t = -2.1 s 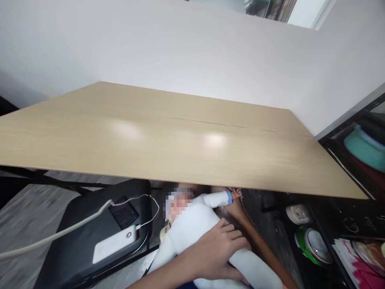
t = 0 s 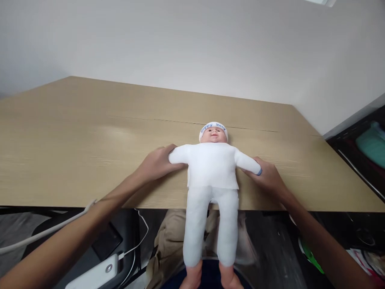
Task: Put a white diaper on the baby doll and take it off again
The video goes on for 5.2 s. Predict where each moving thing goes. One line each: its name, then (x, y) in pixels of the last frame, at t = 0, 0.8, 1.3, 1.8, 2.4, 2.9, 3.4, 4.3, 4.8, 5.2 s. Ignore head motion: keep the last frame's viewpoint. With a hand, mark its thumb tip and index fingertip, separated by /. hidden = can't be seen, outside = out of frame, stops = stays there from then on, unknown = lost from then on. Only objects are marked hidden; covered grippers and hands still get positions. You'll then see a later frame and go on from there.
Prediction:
baby doll in white outfit: (212, 178) (207, 125) (208, 121) (208, 119) stops
white diaper: (242, 239) (242, 239) (242, 239) (242, 239) (242, 239) (242, 239) outside (211, 240) (210, 230) (212, 237)
left hand: (185, 162)/(178, 156) (190, 121)/(180, 117) (189, 117)/(183, 111) (187, 119)/(181, 111) (173, 124)/(171, 117) unknown
right hand: (244, 169)/(247, 165) (228, 126)/(234, 126) (233, 127)/(237, 123) (233, 125)/(237, 125) (239, 135)/(245, 123) unknown

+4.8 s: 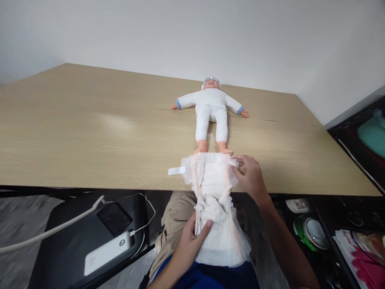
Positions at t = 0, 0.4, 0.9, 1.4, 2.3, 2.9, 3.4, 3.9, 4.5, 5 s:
baby doll in white outfit: (211, 106) (211, 106) (211, 106) (211, 106) (210, 105) (205, 96) (200, 96) (198, 93) (207, 100) (208, 104)
white diaper: (213, 206) (213, 208) (210, 200) (209, 192) (210, 194) (208, 163) (207, 154) (206, 143) (205, 129) (205, 129)
left hand: (212, 219)/(211, 208) (211, 220)/(211, 208) (192, 207)/(195, 208) (202, 148)/(223, 142) (221, 127)/(230, 127) (223, 109)/(226, 96) (221, 104)/(224, 92) (218, 101)/(222, 88) (223, 124)/(225, 115) (190, 137)/(197, 131)
right hand: (234, 163)/(233, 160) (231, 173)/(228, 165) (196, 185)/(199, 165) (197, 185)/(200, 165) (193, 186)/(196, 160) (192, 145)/(198, 129) unknown

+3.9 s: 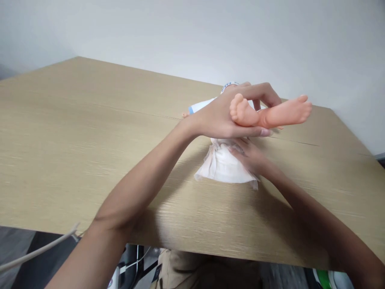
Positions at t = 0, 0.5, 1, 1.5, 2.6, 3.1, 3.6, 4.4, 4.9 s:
baby doll in white outfit: (230, 112) (243, 123) (237, 124) (235, 124) (234, 139) stops
white diaper: (233, 181) (236, 166) (236, 166) (236, 166) (238, 132) (233, 125) (236, 150) (232, 151) (236, 152)
left hand: (274, 139)/(277, 114) (269, 168)/(270, 150) (210, 167)/(219, 159) (198, 166)/(220, 164) (223, 112)/(221, 116) (226, 105)/(220, 112) (228, 123)/(217, 132) (224, 131)/(221, 128) (232, 124)/(231, 120)

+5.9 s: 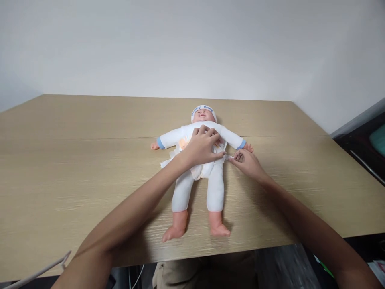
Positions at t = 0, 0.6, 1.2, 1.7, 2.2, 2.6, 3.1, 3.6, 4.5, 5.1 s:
left hand: (223, 153)/(220, 144) (222, 154)/(219, 144) (221, 149)/(219, 137) (210, 137)/(217, 135) (170, 149)/(171, 149) (173, 161)/(167, 164) (165, 151)/(165, 161) (177, 143)/(177, 153) (187, 142)/(185, 140) (182, 148)/(181, 148)
right hand: (229, 158)/(235, 160) (218, 141)/(226, 147) (226, 137)/(222, 138) (221, 159)/(214, 144) (221, 151)/(216, 134) (184, 144)/(180, 139) unknown

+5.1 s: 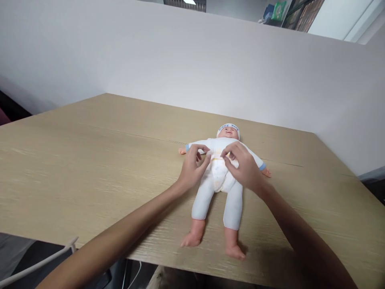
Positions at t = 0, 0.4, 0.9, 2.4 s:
left hand: (212, 159)/(209, 158) (216, 189)/(207, 191) (217, 187)/(205, 190) (214, 187)/(209, 188)
right hand: (224, 163)/(220, 163) (227, 200)/(229, 204) (229, 194)/(229, 192) (228, 203)/(224, 189)

